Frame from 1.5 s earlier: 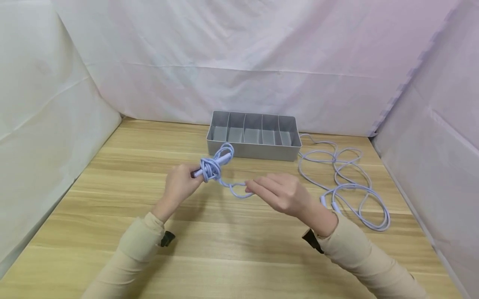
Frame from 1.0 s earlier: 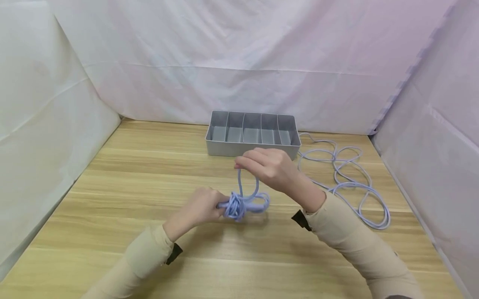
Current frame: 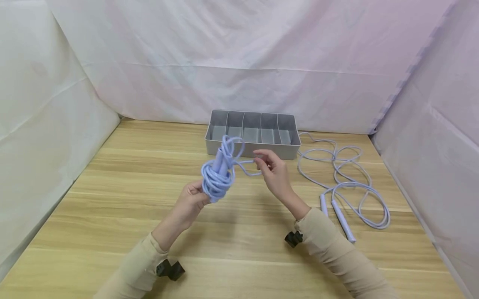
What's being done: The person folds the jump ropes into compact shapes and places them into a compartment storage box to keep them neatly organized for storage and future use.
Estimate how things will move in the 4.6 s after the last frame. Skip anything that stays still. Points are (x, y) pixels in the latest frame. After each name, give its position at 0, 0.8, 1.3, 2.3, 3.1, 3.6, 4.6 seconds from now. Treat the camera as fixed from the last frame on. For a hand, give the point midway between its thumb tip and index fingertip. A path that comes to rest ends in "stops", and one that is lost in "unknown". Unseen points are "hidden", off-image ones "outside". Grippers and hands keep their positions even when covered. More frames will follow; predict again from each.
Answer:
left hand: (214, 191) (214, 183) (218, 186) (217, 183) (216, 177) stops
right hand: (256, 157) (242, 186) (244, 179) (227, 172) (223, 165) (220, 170) (217, 167)

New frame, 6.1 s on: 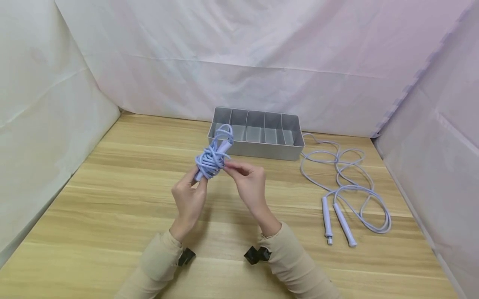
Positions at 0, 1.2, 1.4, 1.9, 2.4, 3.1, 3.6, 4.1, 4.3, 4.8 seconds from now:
light blue jump rope: (212, 159) (213, 162) (213, 162) (211, 158) (212, 158) (215, 150) (224, 148) (230, 153) (229, 155) (229, 157)
left hand: (205, 169) (206, 172) (206, 172) (201, 169) (204, 174) (210, 162) (222, 165) (228, 171) stops
right hand: (225, 165) (223, 165) (222, 165) (218, 166) (220, 167) (216, 174) (226, 164) (235, 164) stops

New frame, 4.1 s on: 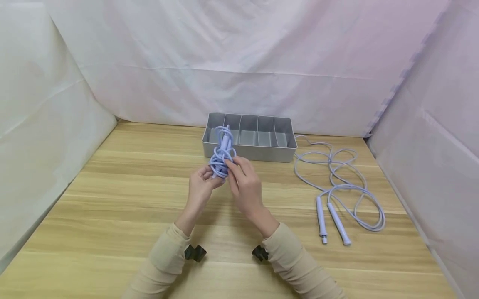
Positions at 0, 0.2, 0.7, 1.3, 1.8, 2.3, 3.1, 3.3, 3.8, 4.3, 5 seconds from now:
light blue jump rope: (222, 155) (221, 157) (222, 159) (221, 160) (218, 162) (216, 161) (216, 162) (215, 162) (217, 160) (219, 162) (219, 155)
right hand: (227, 165) (228, 166) (227, 164) (228, 164) (227, 165) (226, 168) (227, 163) (225, 164) (220, 167) (222, 178) (227, 167)

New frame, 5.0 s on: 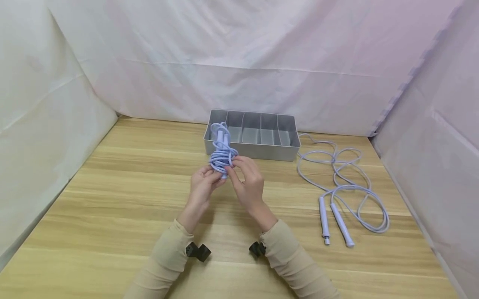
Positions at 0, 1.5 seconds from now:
light blue jump rope: (221, 154) (250, 123)
left hand: (221, 169) (247, 129)
right hand: (229, 166) (246, 175)

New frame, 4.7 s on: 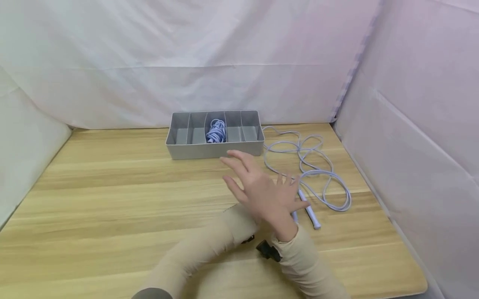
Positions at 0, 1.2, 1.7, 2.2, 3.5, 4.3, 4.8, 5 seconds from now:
light blue jump rope: (308, 171) hidden hidden hidden (300, 169) (299, 166) (267, 171) (258, 174)
right hand: (222, 168) (247, 164) (251, 165) (254, 167) (258, 171) (264, 166) (262, 166) (250, 176)

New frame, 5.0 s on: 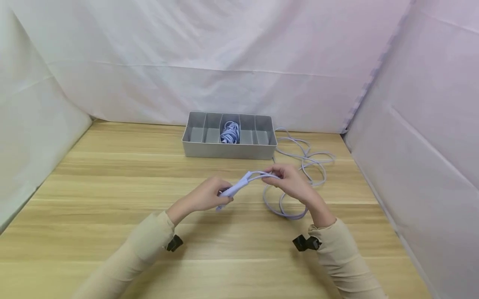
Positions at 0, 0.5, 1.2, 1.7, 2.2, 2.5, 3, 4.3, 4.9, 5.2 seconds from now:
light blue jump rope: (272, 176) (258, 175) (249, 181) (242, 169) (239, 153) (231, 174) (231, 189) (219, 172) (204, 168) (205, 173)
left hand: (234, 200) (216, 195) (177, 221) (171, 223) (202, 164) (211, 164) (213, 204) (195, 177) (170, 156) (169, 160)
right hand: (264, 177) (253, 176) (271, 176) (274, 149) (254, 161) (238, 179) (226, 188) (231, 176) (242, 177) (238, 183)

